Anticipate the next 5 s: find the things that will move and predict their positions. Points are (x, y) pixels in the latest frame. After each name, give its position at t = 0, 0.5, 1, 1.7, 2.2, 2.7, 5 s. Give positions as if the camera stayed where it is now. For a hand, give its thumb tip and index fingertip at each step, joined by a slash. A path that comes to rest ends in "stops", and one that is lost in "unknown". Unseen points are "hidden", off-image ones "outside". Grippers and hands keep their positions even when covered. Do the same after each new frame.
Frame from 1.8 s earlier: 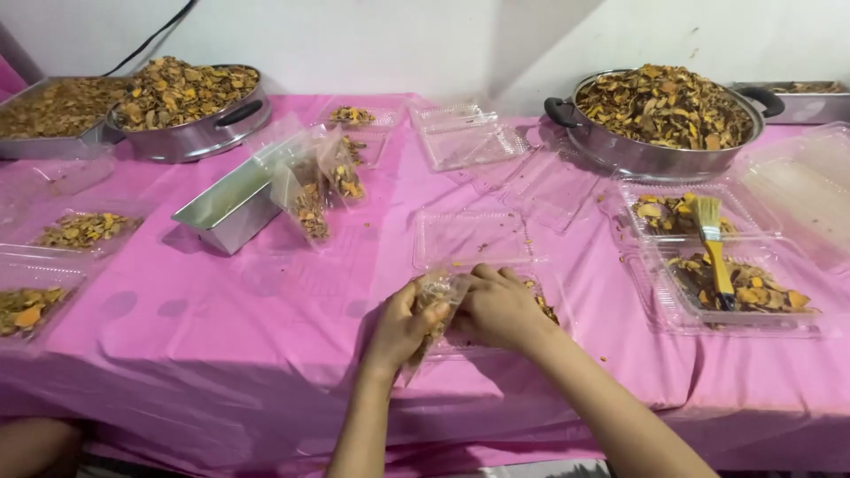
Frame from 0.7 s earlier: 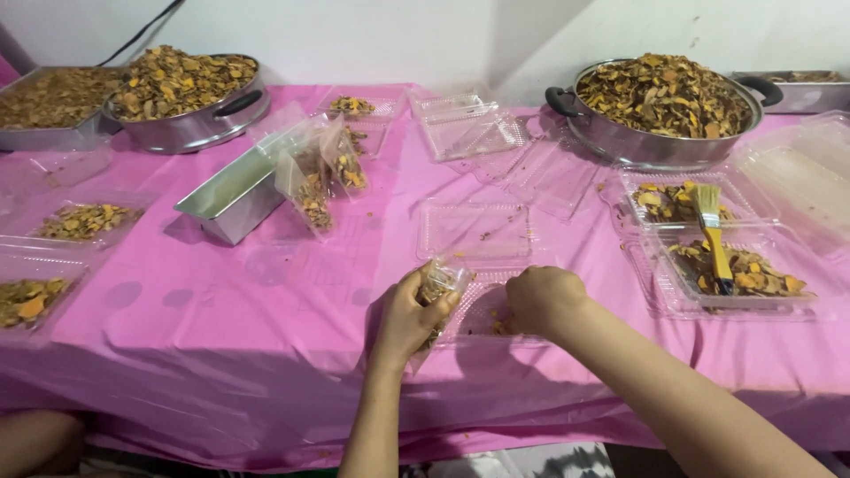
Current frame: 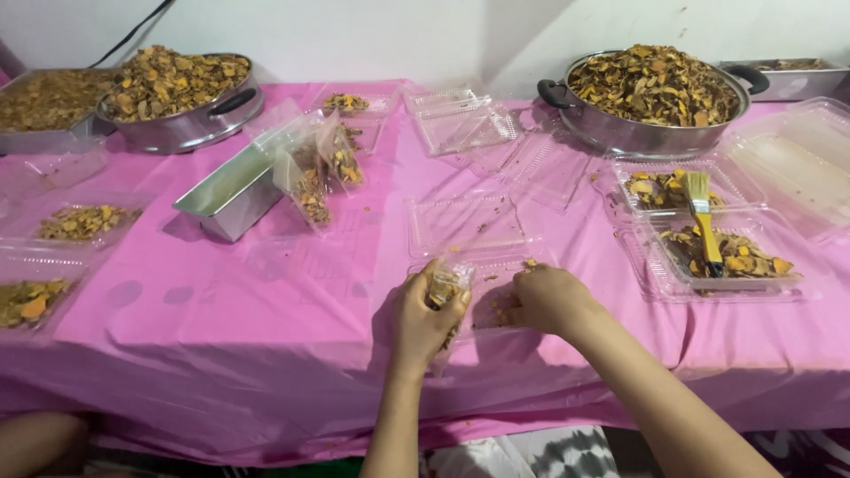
small clear plastic bag of dried slices: (444, 300) (463, 305) (475, 269) (494, 262) (506, 263) (503, 276) hidden
left hand: (470, 301)/(446, 263) (491, 319)/(465, 269) (502, 294)/(470, 240) (516, 300)/(489, 224) (533, 290)/(480, 210) (528, 289)/(490, 214) unknown
right hand: (508, 319)/(525, 305) (523, 307)/(513, 297) (492, 248)/(494, 224) (527, 244)/(507, 203) (542, 233)/(515, 192) (509, 271)/(493, 231) unknown

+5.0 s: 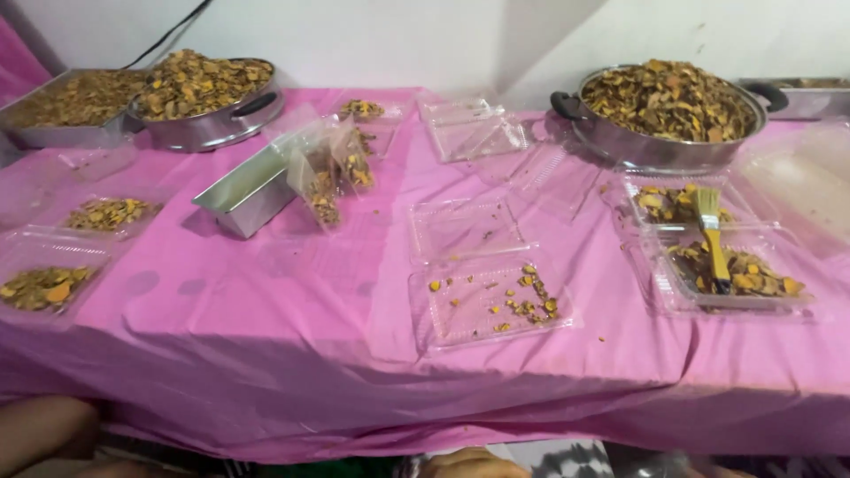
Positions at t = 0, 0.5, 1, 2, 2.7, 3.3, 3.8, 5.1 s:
small clear plastic bag of dried slices: hidden hidden (537, 453) (472, 432) (472, 380) (465, 354) (465, 353) (465, 333)
clear clamshell container with a few dried bits: (481, 268) (481, 268) (481, 268) (481, 268) (507, 272) (498, 256) (506, 257) (517, 252)

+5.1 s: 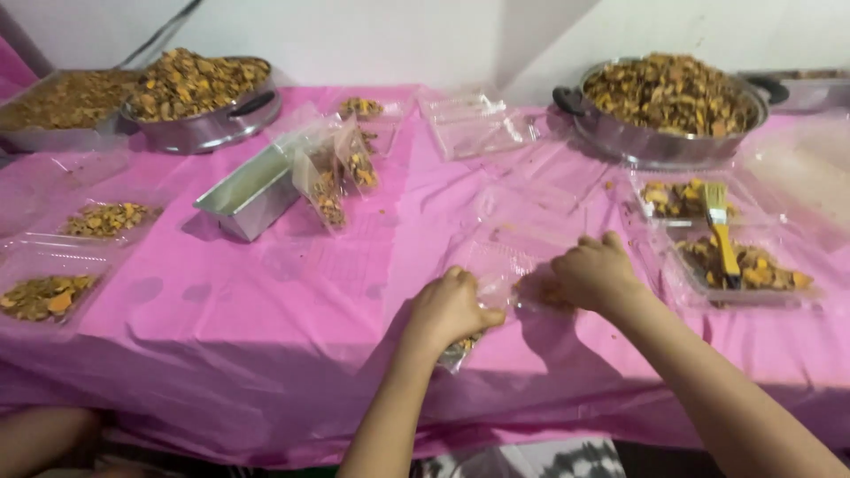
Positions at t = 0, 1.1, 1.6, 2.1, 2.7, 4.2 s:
small clear plastic bag of dried slices: (467, 332) (473, 326) (447, 314) (441, 309) (436, 317) (533, 223)
clear clamshell container with a few dried bits: (518, 247) (513, 239) (523, 239) (540, 248) (544, 260) (541, 239)
left hand: (508, 322)/(469, 297) (516, 320)/(484, 292) (491, 310)/(471, 282) (487, 311)/(470, 282) (479, 311)/(473, 270) (541, 256)/(530, 190)
right hand: (555, 284)/(565, 279) (521, 282)/(519, 273) (553, 296)/(543, 295) (530, 331)/(546, 330) (523, 327)/(533, 335) (575, 142)/(574, 168)

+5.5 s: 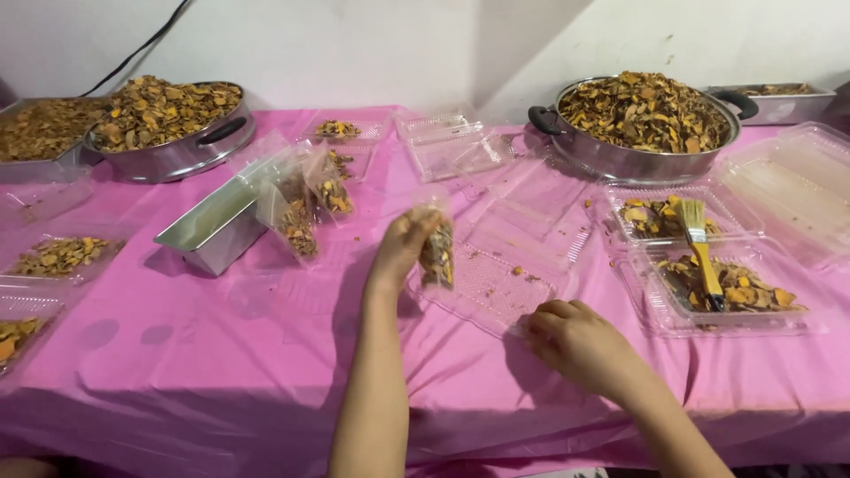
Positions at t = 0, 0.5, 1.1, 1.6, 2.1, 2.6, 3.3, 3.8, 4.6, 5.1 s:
small clear plastic bag of dried slices: (437, 250) (453, 269) (429, 288) (455, 291) (464, 290) (440, 286) (467, 278) (466, 280) (438, 263) (435, 263)
clear clamshell container with a few dried bits: (511, 259) (512, 241) (476, 270) (480, 278) stops
left hand: (434, 218)/(445, 221) (471, 246)/(472, 241) (431, 245)/(474, 251) (468, 251)/(487, 273) (502, 269)/(483, 285) (468, 251)/(458, 268) (480, 261)/(502, 235) (485, 292)/(502, 238) (452, 234)/(455, 219) (448, 234)/(450, 219)
right hand: (531, 340)/(526, 326) (544, 265)/(548, 266) (518, 274)/(523, 277) (556, 302)/(549, 294) (563, 325)/(550, 303) (539, 319)/(526, 312) (528, 274)/(521, 265) (506, 246)/(497, 233) (500, 319)/(512, 310) (527, 329)/(525, 329)

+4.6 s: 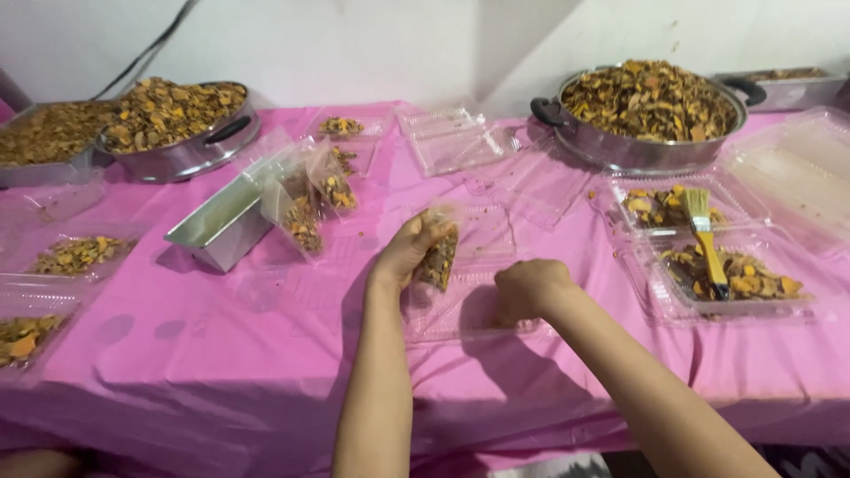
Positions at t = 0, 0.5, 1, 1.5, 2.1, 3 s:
small clear plastic bag of dried slices: (437, 255) (435, 255) (472, 278) (466, 268) (489, 237) hidden
left hand: (450, 226)/(453, 211) (447, 226)/(449, 211) (488, 280)/(505, 234) (479, 257)/(494, 219) (523, 269)/(490, 192) (540, 477)/(550, 400)
right hand: (501, 309)/(513, 300) (527, 318)/(526, 318) (502, 231)/(490, 219) (537, 260)/(529, 253) (519, 228)/(520, 207) unknown

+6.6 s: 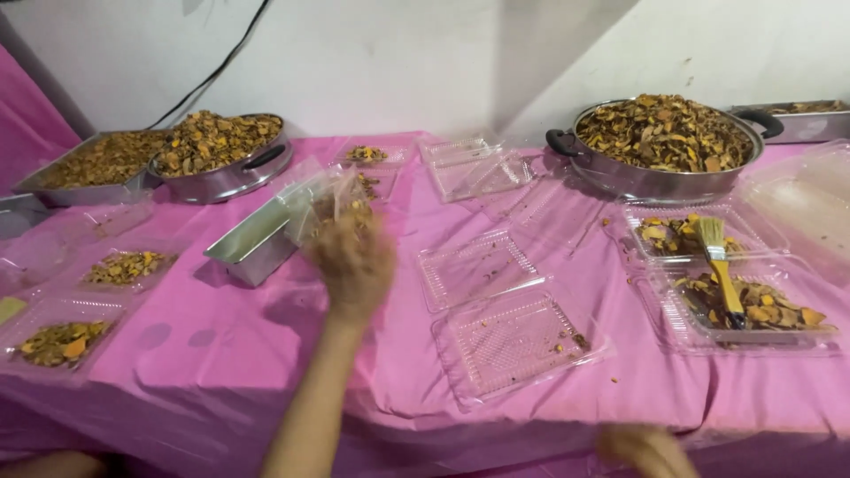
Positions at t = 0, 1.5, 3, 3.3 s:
small clear plastic bag of dried slices: (339, 219) (339, 246) stops
empty clear clamshell container: (545, 208) (535, 211) (486, 156) (486, 156)
clear clamshell container with dried slices and a brush: (717, 274) (717, 274) (713, 291) (707, 291)
left hand: (373, 231)/(383, 221) (505, 205)/(475, 194) (477, 203)/(469, 166) (602, 252)/(594, 256)
right hand: (587, 458)/(600, 413) (628, 230)/(625, 208) (818, 301)/(835, 299) (829, 303)/(825, 298)

